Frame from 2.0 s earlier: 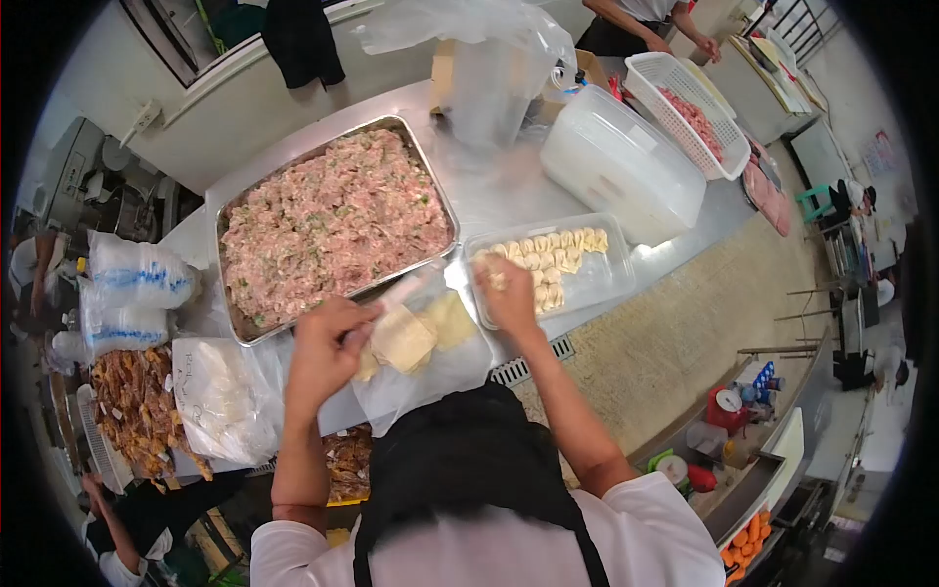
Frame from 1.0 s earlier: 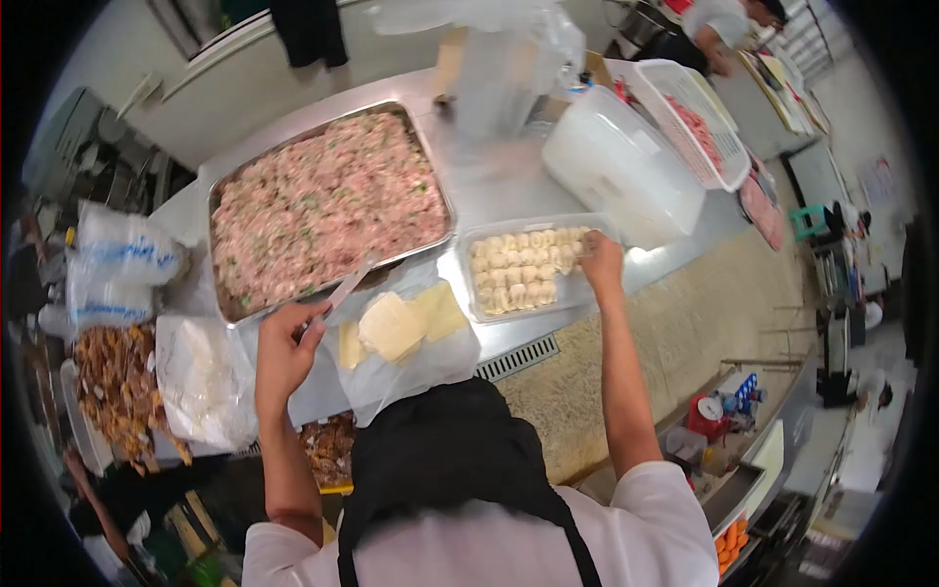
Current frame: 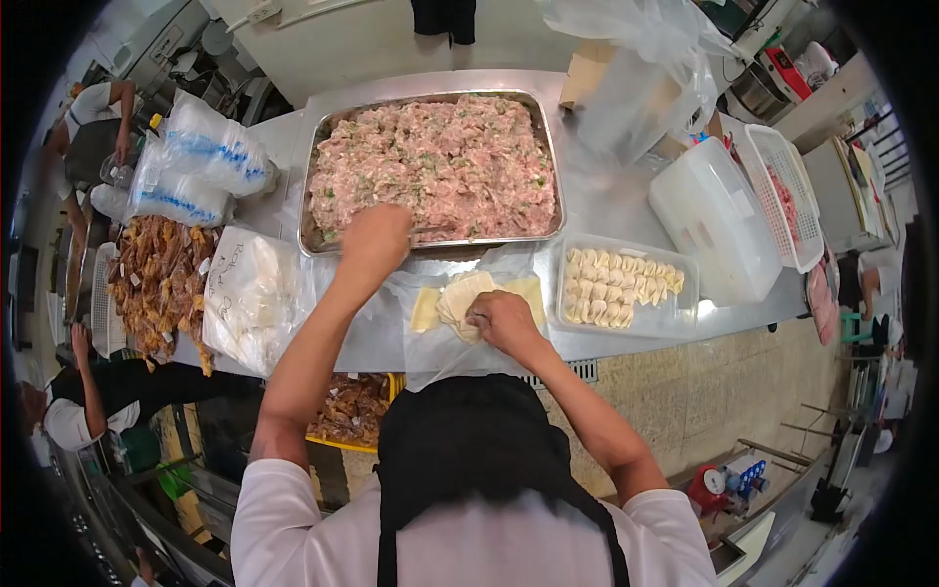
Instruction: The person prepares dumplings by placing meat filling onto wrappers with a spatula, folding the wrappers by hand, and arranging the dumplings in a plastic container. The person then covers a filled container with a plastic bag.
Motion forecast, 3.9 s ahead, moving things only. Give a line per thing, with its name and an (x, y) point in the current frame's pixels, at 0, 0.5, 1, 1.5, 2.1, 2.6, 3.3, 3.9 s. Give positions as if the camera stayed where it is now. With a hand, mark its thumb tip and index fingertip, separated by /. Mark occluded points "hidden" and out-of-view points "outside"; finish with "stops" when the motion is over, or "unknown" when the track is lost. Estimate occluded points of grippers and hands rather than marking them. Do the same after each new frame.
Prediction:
metal spatula: (422, 246) (432, 233) (458, 225) (467, 228) (508, 259) (470, 237) (513, 257) (523, 270)
dumpling wrapper: (465, 296) (509, 275) (556, 281) (568, 271) (549, 249) (589, 252) (558, 254) (568, 254)
left hand: (398, 232)/(404, 229) (403, 235)/(415, 232) (440, 227)/(445, 223) (451, 226)/(460, 221) (480, 279)/(498, 266) (447, 245)/(466, 237) (488, 267)/(503, 257) (488, 286)/(507, 271)
right hand: (475, 321)/(475, 317) (531, 275)/(522, 269) (585, 278)/(561, 260) (593, 270)/(575, 247) (567, 243)/(550, 225) (611, 250)/(595, 229) (581, 250)/(562, 228) (542, 268)/(559, 233)

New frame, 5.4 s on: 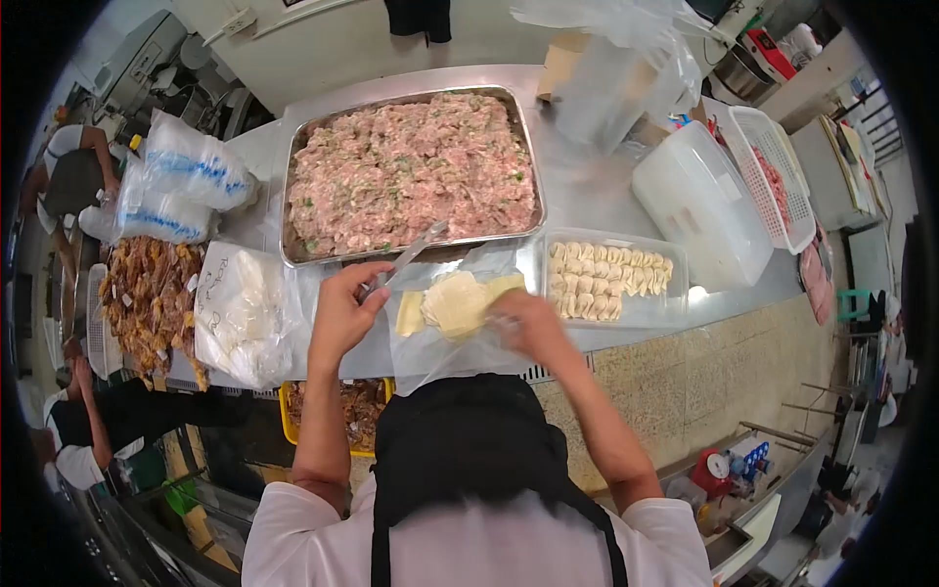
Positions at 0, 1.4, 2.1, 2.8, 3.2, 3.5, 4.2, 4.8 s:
metal spatula: (402, 260) (440, 235) (470, 244) (476, 272) (436, 245) (440, 258) (396, 264) (391, 251)
dumpling wrapper: (456, 301) (540, 270) (514, 235) (509, 255) (671, 268) (681, 282) (637, 273) hidden
left hand: (387, 296)/(390, 267) (419, 235)/(432, 229) (444, 272)/(457, 256) (439, 295)/(458, 277) (393, 287)/(409, 260) (403, 296)/(415, 269) (373, 301)/(380, 273) (366, 274)/(378, 254)
right hand: (500, 326)/(493, 312) (565, 259)/(545, 247) (536, 221)/(516, 206) (499, 258)/(505, 235) (663, 260)/(654, 272) (680, 282)/(683, 280) (633, 279)/(634, 258) (459, 328)/(460, 326)

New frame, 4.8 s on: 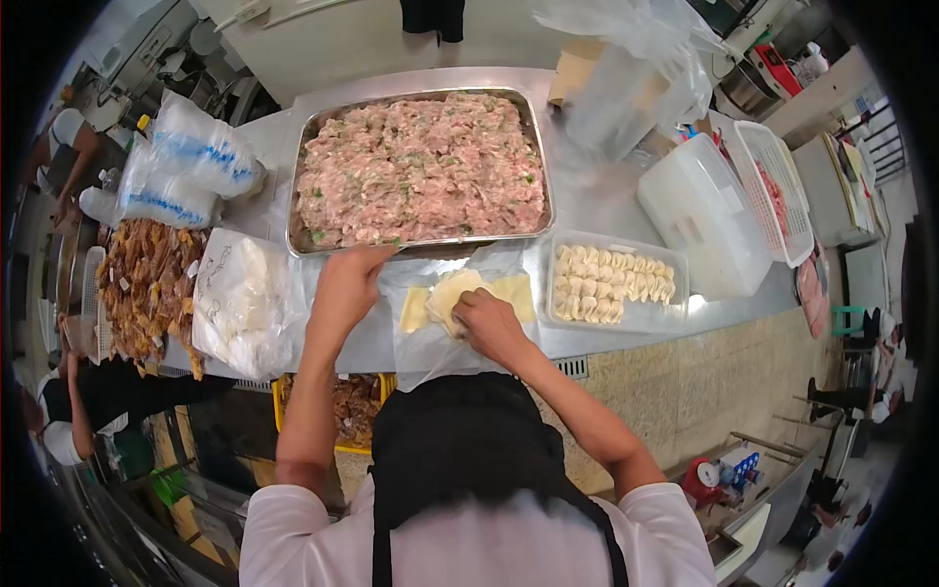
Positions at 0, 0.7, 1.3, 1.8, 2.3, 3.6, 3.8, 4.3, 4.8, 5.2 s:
metal spatula: (403, 245) (466, 230) (485, 258) (488, 260) (450, 245) (411, 254) (401, 256) (453, 230) (445, 231) (484, 232)
dumpling wrapper: (455, 295) (528, 283) (530, 244) (528, 235) (661, 277) hidden hidden hidden hidden hidden
dumpling wrapper: hidden hidden hidden hidden (485, 298) (459, 295) (453, 294) (537, 279) (559, 272) (522, 238)
left hand: (377, 267)/(389, 247) (442, 232)/(458, 225) (458, 274)/(468, 268) (451, 284)/(469, 269) (410, 279)/(425, 254) (389, 284)/(398, 259) (378, 287)/(388, 263) (429, 229)/(443, 223) (417, 230)/(437, 222) (448, 247)/(464, 235)
right hand: (465, 325)/(466, 323) (557, 276)/(538, 267) (556, 236)/(538, 221) (508, 271)/(520, 235) (655, 273)/(641, 285) (475, 331)/(469, 321) (466, 321)/(464, 316) (563, 267)/(540, 258) (578, 265)/(557, 252) (549, 231)/(524, 217)

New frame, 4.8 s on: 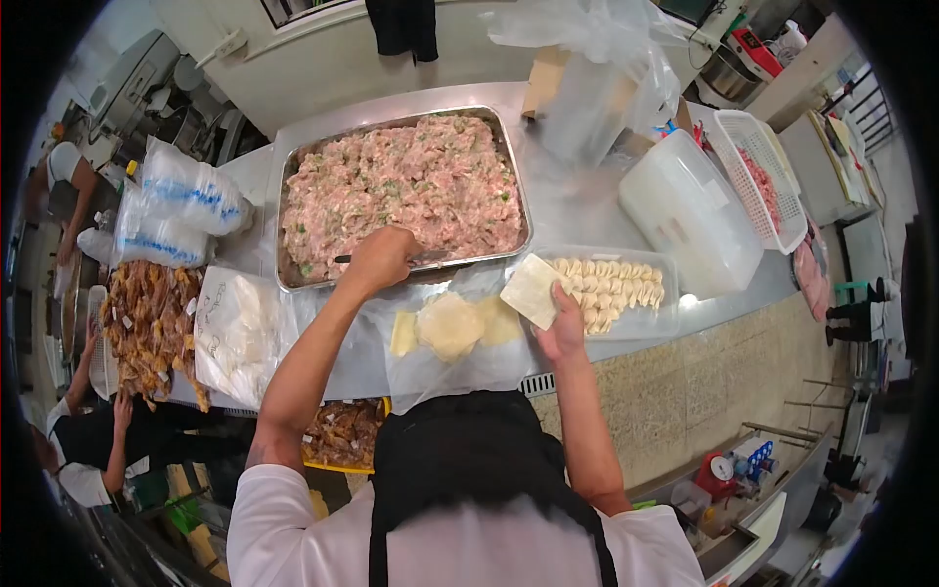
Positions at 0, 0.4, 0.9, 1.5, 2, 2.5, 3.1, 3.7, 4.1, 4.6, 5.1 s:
metal spatula: (424, 257) (457, 257) (461, 278) (421, 260) (410, 264) (386, 271) (403, 253) (444, 254) (417, 254) (443, 257) (442, 261)
dumpling wrapper: (534, 291) (493, 260) (496, 253) (644, 276) (633, 302) hidden hidden hidden hidden hidden hidden
dumpling wrapper: hidden hidden hidden (450, 322) (450, 322) (450, 322) (437, 321) (440, 321) (440, 321) (530, 295) (490, 262)
left hand: (396, 259)/(416, 249) (424, 275)/(439, 262) (433, 300)/(446, 287) (385, 299)/(398, 277) (381, 300)/(389, 277) (365, 308)/(372, 284) (383, 268)/(397, 254) (420, 259)/(438, 250) (396, 260)/(417, 245) (416, 269)/(432, 257) (421, 274)/(434, 263)
right hand: (557, 279)/(536, 268) (524, 249)/(498, 237) (518, 251)/(498, 231) (634, 269)/(630, 280) (626, 311)/(638, 296) (552, 317)/(557, 307) (453, 343)/(452, 341) (459, 345)/(453, 343) (455, 348)/(454, 345) (564, 281)/(539, 268) (522, 249)/(496, 236)

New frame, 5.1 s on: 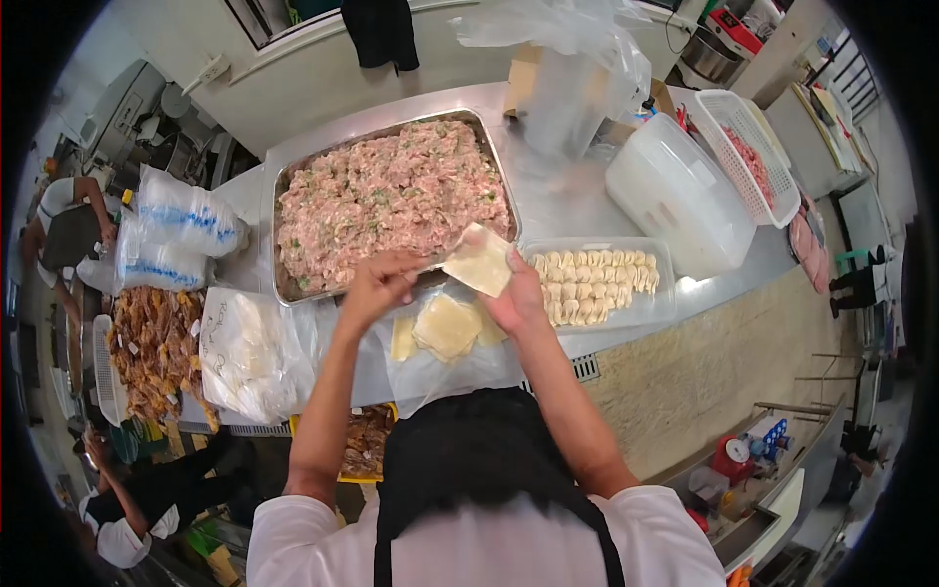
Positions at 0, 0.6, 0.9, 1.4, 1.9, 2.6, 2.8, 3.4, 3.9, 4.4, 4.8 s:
metal spatula: (433, 263) (463, 279) (463, 279) (421, 276) (421, 283) (382, 294) (366, 302) (431, 259) (431, 257) (417, 273) (439, 289)
dumpling wrapper: (480, 260) (506, 255) (505, 247) (652, 269) (638, 290) hidden hidden hidden hidden hidden hidden
dumpling wrapper: hidden hidden hidden (456, 329) (456, 329) (431, 327) (426, 328) (436, 328) (440, 327) (449, 316) (445, 316)
left hand: (413, 277)/(425, 266) (435, 309)/(449, 293) (432, 307)/(447, 290) (387, 313)/(398, 291) (387, 319)/(398, 295) (361, 329)/(366, 306) (350, 332)/(355, 309) (406, 265)/(417, 259) (410, 261)/(429, 250) (421, 296)/(418, 296) (450, 315)/(438, 302)
right hand: (510, 245)/(484, 234) (524, 240)/(505, 226) (498, 278)/(502, 240) (647, 261)/(639, 270) (632, 296)/(642, 284) (450, 345)/(448, 343) (456, 345)/(454, 345) (462, 346)/(456, 344) (463, 347)/(459, 344) (468, 305)/(464, 305) (459, 309)/(455, 305)

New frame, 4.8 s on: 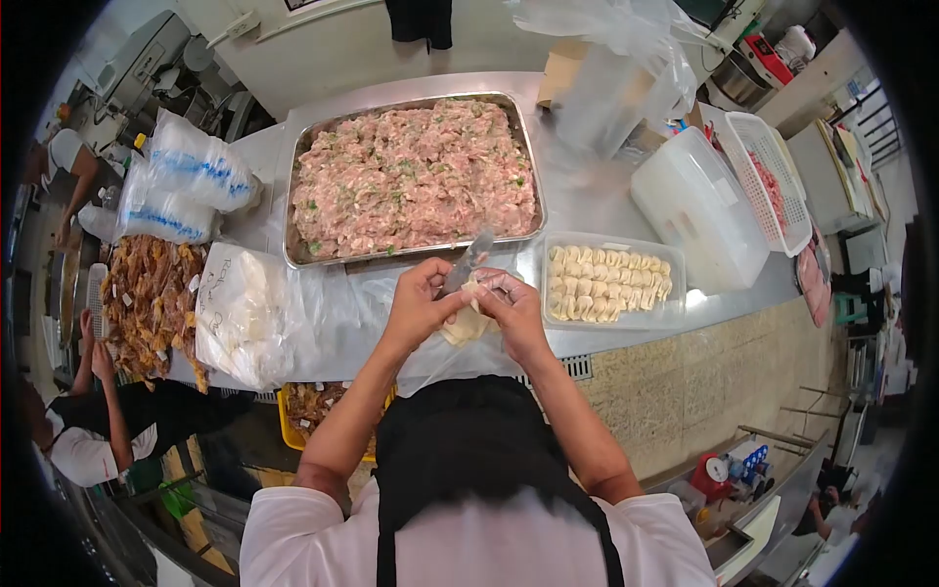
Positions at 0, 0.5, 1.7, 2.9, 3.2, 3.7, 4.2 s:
metal spatula: (464, 267) (440, 263) (462, 228) (473, 269) (436, 247) (429, 250) (402, 266)
dumpling wrapper: (474, 295) (531, 261) (580, 263) (569, 280) (677, 275) (668, 292) hidden
left hand: (472, 295)/(461, 280) (425, 287)/(427, 276) (434, 230)/(446, 221) (440, 288)/(458, 270) (400, 280)/(410, 255) (395, 284)/(403, 260) (384, 296)/(387, 273)
right hand: (481, 290)/(476, 286) (557, 257)/(530, 239) (608, 253)/(584, 235) (544, 268)/(545, 263) (672, 272)/(666, 284) (653, 303)/(663, 290) (495, 324)/(492, 312)

